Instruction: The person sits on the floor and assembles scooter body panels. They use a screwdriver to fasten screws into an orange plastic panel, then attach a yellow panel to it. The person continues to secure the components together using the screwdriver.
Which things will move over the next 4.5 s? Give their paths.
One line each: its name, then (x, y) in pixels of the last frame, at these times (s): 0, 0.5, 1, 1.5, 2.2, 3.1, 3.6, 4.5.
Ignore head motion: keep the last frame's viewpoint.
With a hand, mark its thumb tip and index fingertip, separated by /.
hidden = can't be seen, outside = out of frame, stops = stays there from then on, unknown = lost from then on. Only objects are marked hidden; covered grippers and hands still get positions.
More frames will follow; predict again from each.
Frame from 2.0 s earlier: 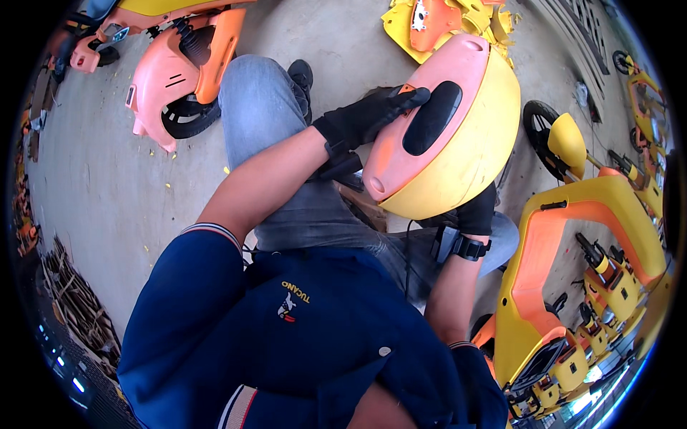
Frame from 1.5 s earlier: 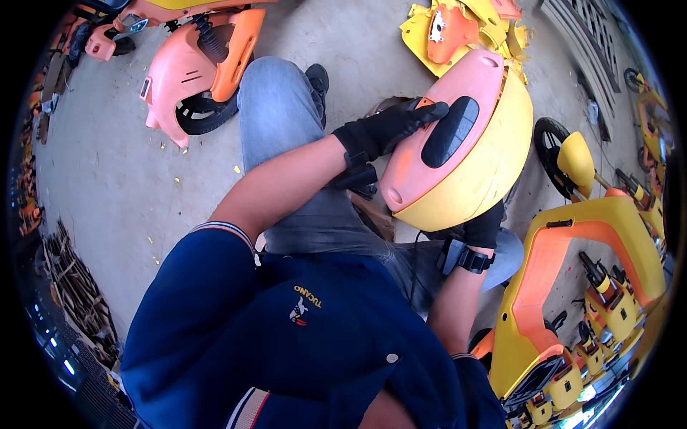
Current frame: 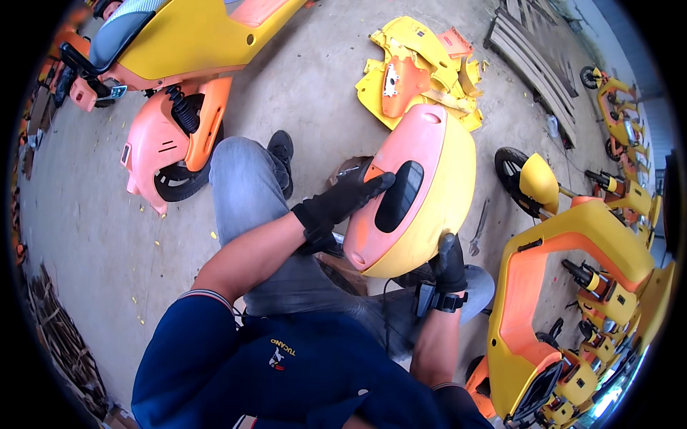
pink-orange and yellow scooter handlebar housing: (413, 193) (415, 188) (416, 197) (417, 206) (419, 206) (403, 209) (396, 210) (420, 201)
left hand: (390, 176)/(392, 173) (390, 172)/(397, 164) (390, 183)/(397, 168) (387, 194)/(396, 177) (393, 202)/(398, 172) (402, 146)/(414, 149) (404, 149)/(408, 156) (405, 186)/(413, 176)
right hand: (442, 234)/(436, 215) (445, 225)/(432, 211) (440, 240)/(438, 215) (449, 246)/(449, 207) (449, 239)/(453, 210) (432, 241)/(437, 213) (429, 240)/(431, 214) (453, 212)/(453, 191)

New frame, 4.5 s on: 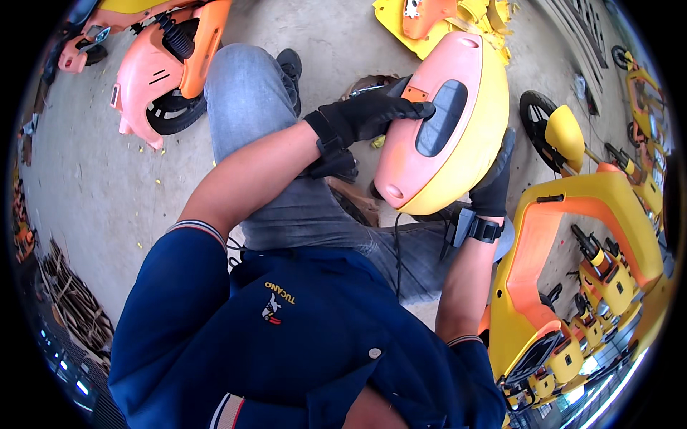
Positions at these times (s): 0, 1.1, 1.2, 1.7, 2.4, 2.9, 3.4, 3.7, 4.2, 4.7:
pink-orange and yellow scooter handlebar housing: (447, 124) (438, 116) (441, 116) (443, 103) (444, 108) (437, 125) (430, 139) (429, 135) (428, 131) (433, 118)
left hand: (432, 103)/(440, 96) (424, 92)/(429, 90) (426, 94)/(427, 90) (417, 74)/(417, 74) (405, 68)/(430, 79) (418, 85)/(435, 87) (431, 110)/(438, 98) (424, 88)/(437, 89) (415, 89)/(430, 89) (390, 78)/(414, 83)
right hand: (482, 143)/(482, 120) (474, 140)/(473, 130) (473, 141)/(476, 129) (477, 140)/(479, 124) (465, 156)/(487, 127) (482, 154)/(488, 128) (487, 165)/(475, 130) (487, 167)/(473, 133) (479, 161)/(465, 134) (504, 146)/(506, 134)

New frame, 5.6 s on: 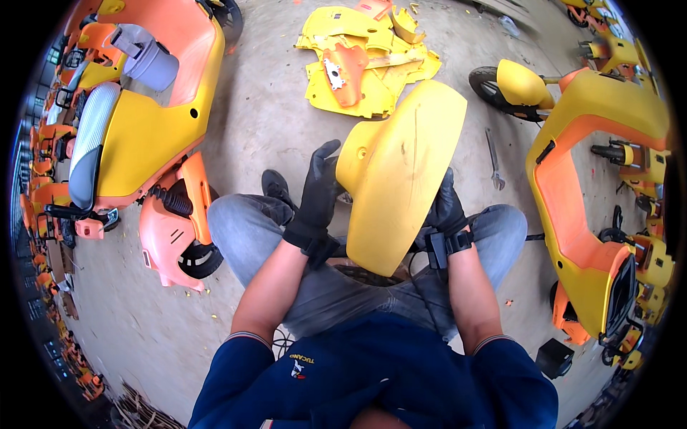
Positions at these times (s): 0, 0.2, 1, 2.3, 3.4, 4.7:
pink-orange and yellow scooter handlebar housing: (399, 174) (390, 174) (390, 178) (389, 189) (312, 171) (321, 208)
left hand: (329, 154)/(346, 149) (330, 160)/(349, 160) (352, 174)/(352, 151) (372, 179)/(365, 151) (246, 170)/(277, 151) (280, 182)/(302, 180)
right hand: (444, 166)/(415, 167) (435, 168)/(414, 173) (428, 170)/(421, 172) (407, 203)/(425, 163) (440, 145)/(431, 143) (427, 158)/(432, 158)

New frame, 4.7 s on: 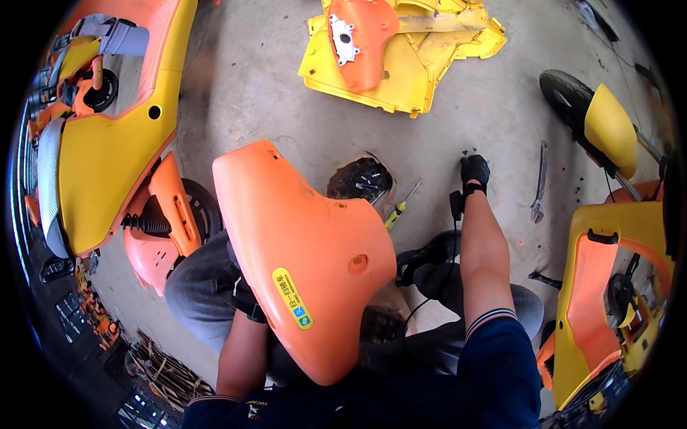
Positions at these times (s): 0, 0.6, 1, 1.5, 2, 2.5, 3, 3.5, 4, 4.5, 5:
pink-orange and yellow scooter handlebar housing: (304, 257) (323, 260) (364, 272) (389, 313) (410, 320) (412, 327) (410, 333) (412, 331) (412, 333) (411, 329) (404, 331)
left hand: (251, 226)/(284, 211) (259, 236)/(289, 222) (307, 245)/(346, 230) (361, 285)/(387, 243) (397, 296)/(409, 259) (403, 304)/(413, 265) (402, 310)/(414, 272) (406, 310)/(415, 268) (398, 310)/(411, 269) (397, 308)/(406, 265) (384, 309)/(396, 241)
right hand: (462, 159)/(469, 159) (461, 161)/(464, 158) (469, 148)/(467, 143) (406, 303)/(401, 282) (438, 315)/(434, 315) (445, 314)/(447, 314) (465, 308)/(449, 308) (453, 315)/(449, 312) (456, 310)/(447, 289) (466, 301)/(480, 255) (439, 336)/(462, 267)

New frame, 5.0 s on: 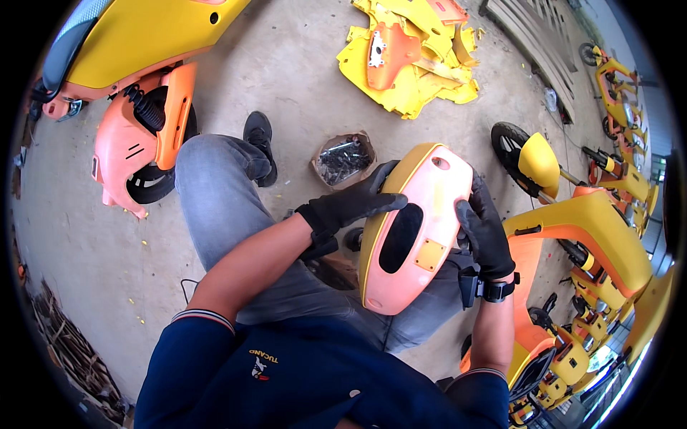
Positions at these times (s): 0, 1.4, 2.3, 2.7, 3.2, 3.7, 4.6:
pink-orange and yellow scooter handlebar housing: (413, 227) (404, 248) stops
short black screwdriver: hidden hidden (444, 198) (444, 194) (437, 197) (434, 200) (427, 202)
left hand: (407, 199)/(406, 168) (412, 225)/(411, 177) (417, 226)/(417, 177) stops
right hand: (456, 204)/(461, 170) (434, 211)/(435, 178) (460, 200)/(461, 178) (455, 203)/(456, 184) (449, 208)/(450, 191) (445, 213)/(448, 193) (432, 219)/(436, 204)

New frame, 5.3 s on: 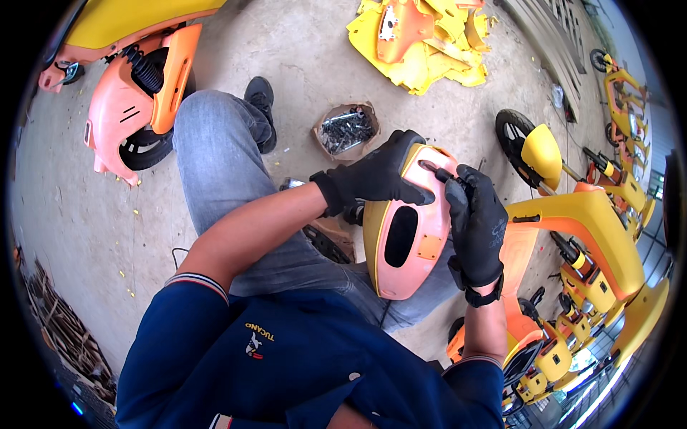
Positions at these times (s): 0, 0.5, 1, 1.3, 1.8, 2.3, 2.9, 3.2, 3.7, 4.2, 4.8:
right hand: (452, 191)/(462, 169) (457, 192)/(463, 173) (460, 190)/(463, 174) (455, 188)/(458, 169) (451, 188)/(458, 166) (451, 191)/(458, 170) (451, 187)/(456, 165) (455, 189)/(456, 172) (452, 186)/(456, 165) (446, 186)/(448, 161) (446, 180)/(453, 160)

